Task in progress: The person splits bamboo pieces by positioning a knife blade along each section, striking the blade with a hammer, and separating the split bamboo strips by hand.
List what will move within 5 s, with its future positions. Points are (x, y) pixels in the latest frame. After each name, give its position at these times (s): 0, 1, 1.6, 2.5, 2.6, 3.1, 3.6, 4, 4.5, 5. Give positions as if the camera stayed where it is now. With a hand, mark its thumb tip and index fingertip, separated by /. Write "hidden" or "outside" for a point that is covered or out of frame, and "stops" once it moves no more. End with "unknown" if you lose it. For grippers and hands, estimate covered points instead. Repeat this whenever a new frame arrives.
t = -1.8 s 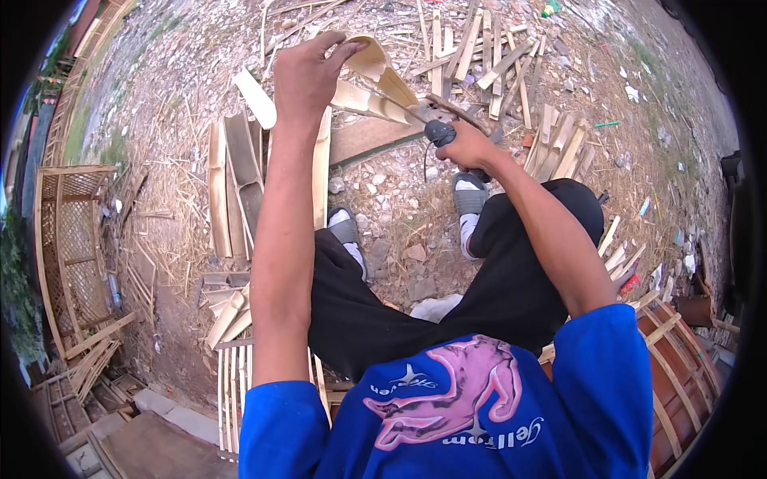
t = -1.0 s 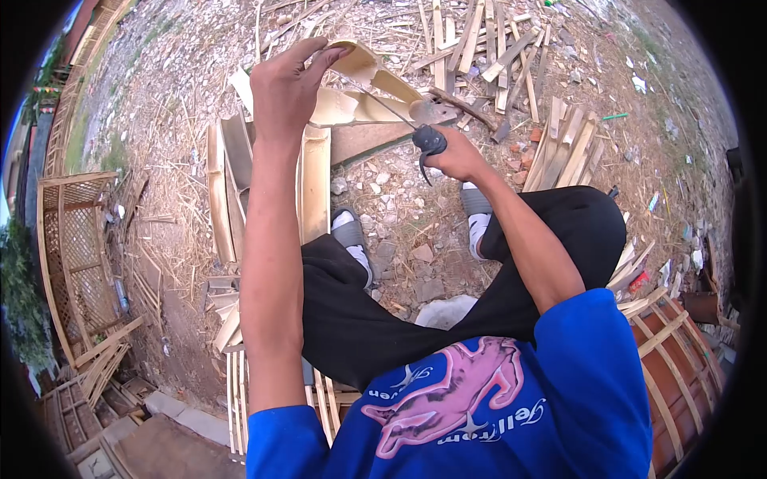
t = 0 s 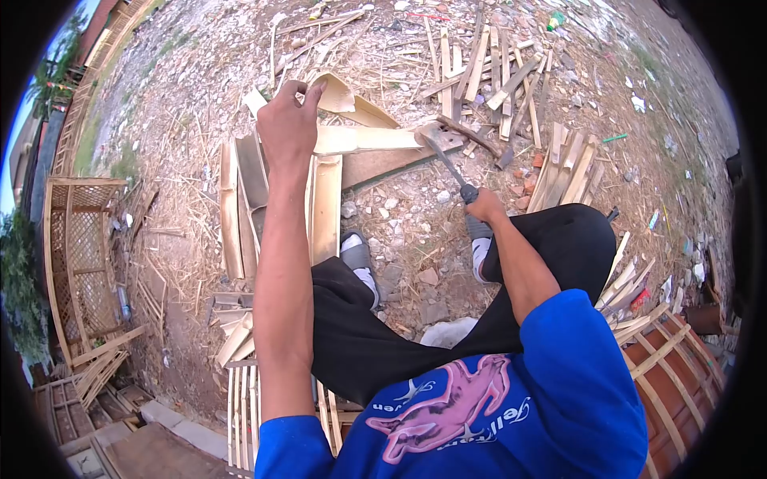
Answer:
machete with black wrapped handle: (448, 165) (443, 173) (444, 190) stops
narrow split bamboo strip: (354, 107) (315, 123) (327, 99) (208, 321) (236, 335) (249, 342) stops
pale split bamboo strip: (369, 139) (355, 155) (345, 157) (363, 174) (360, 175) (318, 168) (240, 250) (235, 291) (230, 315) (230, 315)
left hand: (323, 86)/(306, 94) (290, 113)/(281, 122) (309, 104)/(299, 114) (232, 369)/(229, 373) (257, 351)/(255, 355) (274, 318)/(265, 315) (181, 355)/(197, 312) (227, 368)/(226, 340) (269, 348)/(276, 342) (286, 288)/(279, 290)
right hand: (466, 208)/(479, 202) (448, 219)/(464, 195) (360, 166)/(346, 125) (361, 203)/(355, 174) (361, 205)/(353, 177) (304, 207)/(302, 170) (223, 288)/(196, 309) (231, 289)/(191, 289) (420, 196)/(395, 171) (462, 167)/(437, 131)

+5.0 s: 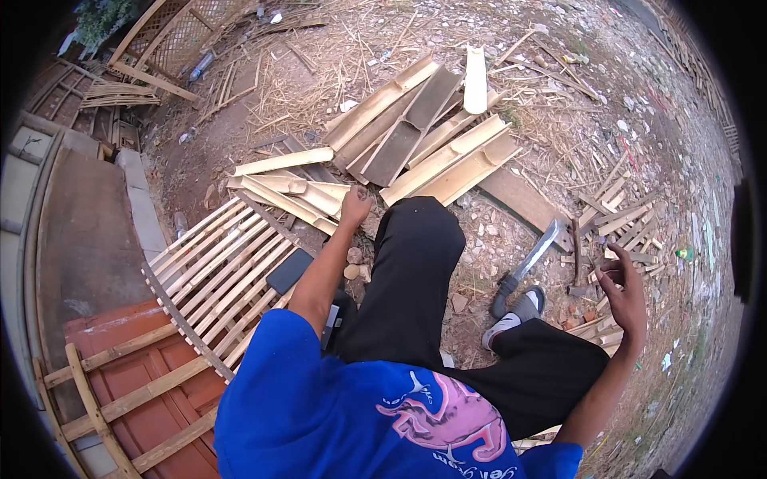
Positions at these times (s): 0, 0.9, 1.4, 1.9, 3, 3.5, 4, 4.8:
dark gray bamboo half: (412, 126) (412, 126) (416, 117) (417, 77) (402, 96) (411, 103) stops
wide tan bamboo half: (476, 80) (476, 80) (476, 80) (476, 80) (476, 80) (480, 85) (481, 75) (572, 102)
left hand: (372, 198)/(363, 191) (380, 172)/(359, 158) (376, 150)/(372, 157) (370, 58)/(367, 75) (366, 119)/(362, 114) (479, 117)/(478, 108) (496, 100)/(483, 96) outside
right hand: (602, 277)/(611, 244) (594, 295)/(605, 257) (595, 296)/(606, 257) (600, 303)/(614, 266) (599, 303)/(610, 262) (596, 297)/(598, 257) (599, 293)/(599, 260) (648, 243)/(647, 240)

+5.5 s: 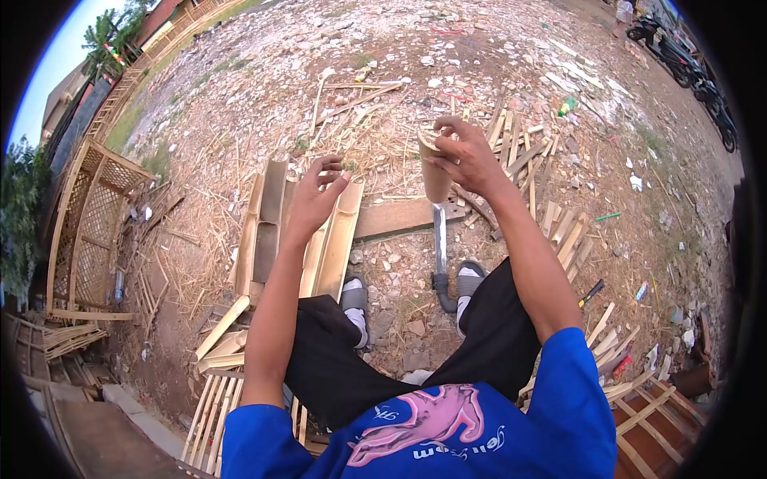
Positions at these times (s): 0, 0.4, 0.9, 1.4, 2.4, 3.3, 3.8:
machete with black wrapped handle: (441, 251) (441, 251) (441, 251) (441, 248) (441, 175) (375, 142) (358, 146)
wide tan bamboo half: (435, 171) (373, 189) (382, 185) (342, 167) (315, 181) stops
left hand: (349, 177)/(338, 159) (375, 176)/(362, 138) (370, 157)/(371, 153) (320, 143)/(324, 140) stops
right hand: (434, 160)/(441, 149) (382, 180)/(386, 164) (394, 180)/(405, 131) (426, 280)/(449, 259) (419, 213)/(436, 199) (363, 223)/(372, 209) (357, 219)/(366, 207)

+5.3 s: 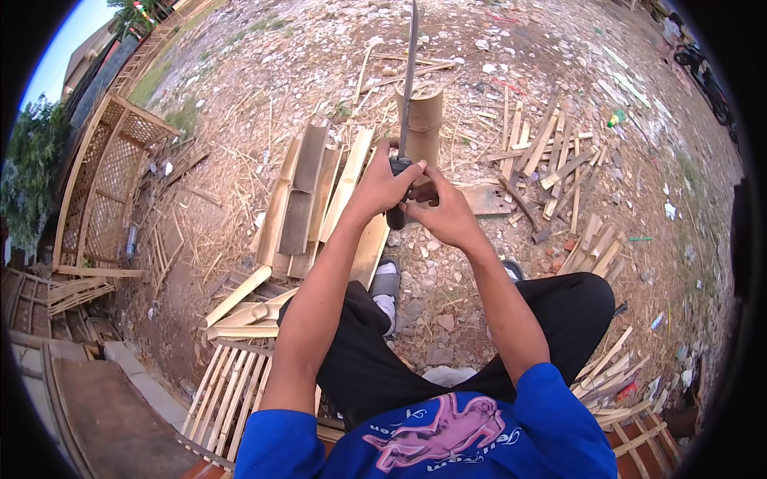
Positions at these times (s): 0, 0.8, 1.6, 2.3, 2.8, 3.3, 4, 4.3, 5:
machete with black wrapped handle: (405, 108) (374, 112) (390, 118) (392, 110) (395, 117) (399, 137) (396, 129) (393, 125) (392, 137)
wooden-handled hammer: (524, 206) (523, 209) (517, 236) (520, 237) (549, 163) (469, 115) (442, 113) (480, 4) (452, 99)
wide tan bamboo half: (421, 134) (422, 134) (420, 147) (427, 140) (419, 156) (417, 161) (412, 159) stops
left hand: (422, 165)/(398, 149) (386, 169)/(375, 156) (387, 191)/(371, 178) (391, 188)/(376, 172) (394, 180)/(378, 164) (400, 179)/(385, 166) (397, 176)/(379, 163) (394, 176)/(379, 170) (391, 177)/(376, 170)
right hand: (405, 206)/(417, 173) (518, 220)/(534, 216) (498, 231)/(509, 228) (508, 225)/(517, 242) (545, 145)/(546, 156) (487, 161)/(495, 154) (468, 143)/(486, 139) (500, 56)/(510, 80) (467, 128)/(491, 139)

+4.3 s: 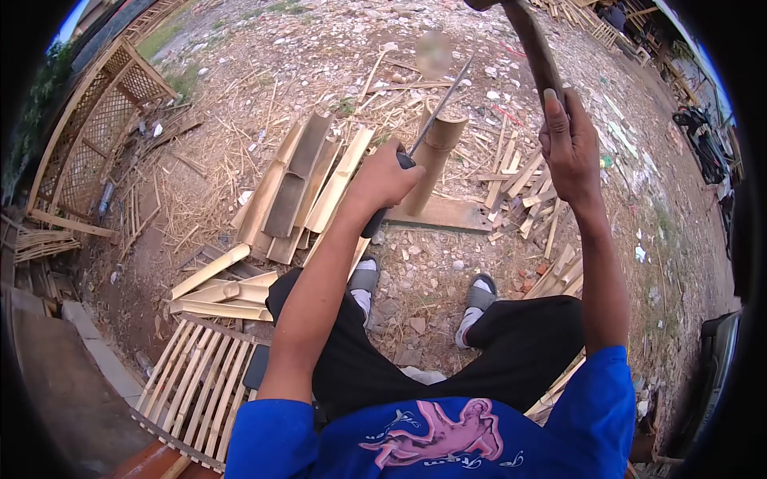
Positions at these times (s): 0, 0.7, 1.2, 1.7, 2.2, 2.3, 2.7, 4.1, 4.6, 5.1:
machete with black wrapped handle: (427, 126) (421, 137) (420, 134) (423, 143) (424, 144) (425, 145) (421, 143) (440, 165) (451, 184) (436, 124)
wooden-handled hammer: (533, 48) (476, 118) (525, 74) (558, 70) (567, 75) (497, 119) (532, 90) (517, 112) (521, 134) (553, 149)
wide tan bamboo half: (433, 159) (433, 162) (430, 163) (434, 165) (438, 165) (439, 165) (435, 163) (447, 179) (466, 185) (465, 138)
left hand: (420, 171)/(402, 163) (414, 172)/(398, 164) (415, 172)/(398, 169) (417, 175)/(400, 169) (416, 177)/(401, 173) (416, 174)/(400, 173) (413, 175)/(399, 175) (429, 191)/(414, 182) (437, 215)/(423, 200) (438, 162)/(431, 160)
right hand: (547, 95)/(543, 114) (491, 144)/(505, 157) (519, 98)/(517, 120) (558, 80)/(551, 110) (567, 82)/(557, 109) (519, 131)/(523, 155) (537, 107)/(533, 123) (522, 131)/(525, 149) (527, 155)/(533, 177) (557, 172)/(551, 192)

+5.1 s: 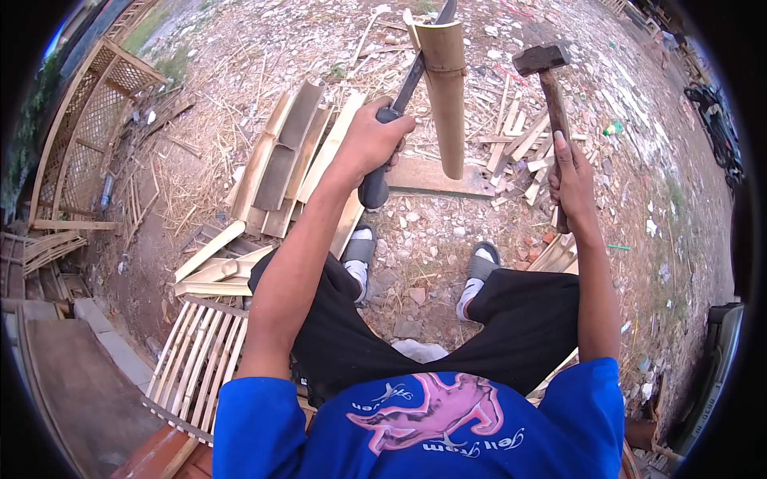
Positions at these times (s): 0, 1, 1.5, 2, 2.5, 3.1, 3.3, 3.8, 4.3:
machete with black wrapped handle: (410, 81) (432, 143) (423, 152) (420, 153) (414, 147) (440, 132) (457, 141) (439, 155) (440, 161)
wooden-handled hammer: (555, 108) (505, 91) (507, 116) (492, 134) (506, 190) (518, 226) (524, 246) stops
wide tan bamboo half: (446, 96) (445, 145) (439, 146) (443, 143) (437, 128) (434, 106) (454, 112) (426, 126) (423, 131)
left hand: (414, 125)/(408, 123) (418, 189)/(405, 173) (416, 193)/(401, 176) (418, 183)/(403, 180) (424, 171)/(410, 170) (437, 135)/(446, 160) (389, 98)/(425, 128) (325, 74)/(383, 98) (427, 128)/(416, 116)
right hand: (560, 135)/(553, 158) (522, 120)/(533, 133) (520, 145)/(532, 159) (496, 153)/(504, 159) (507, 205)/(518, 211) (439, 184)/(458, 161) (455, 202)/(463, 184) (440, 198)/(450, 188) (459, 207)/(462, 195)

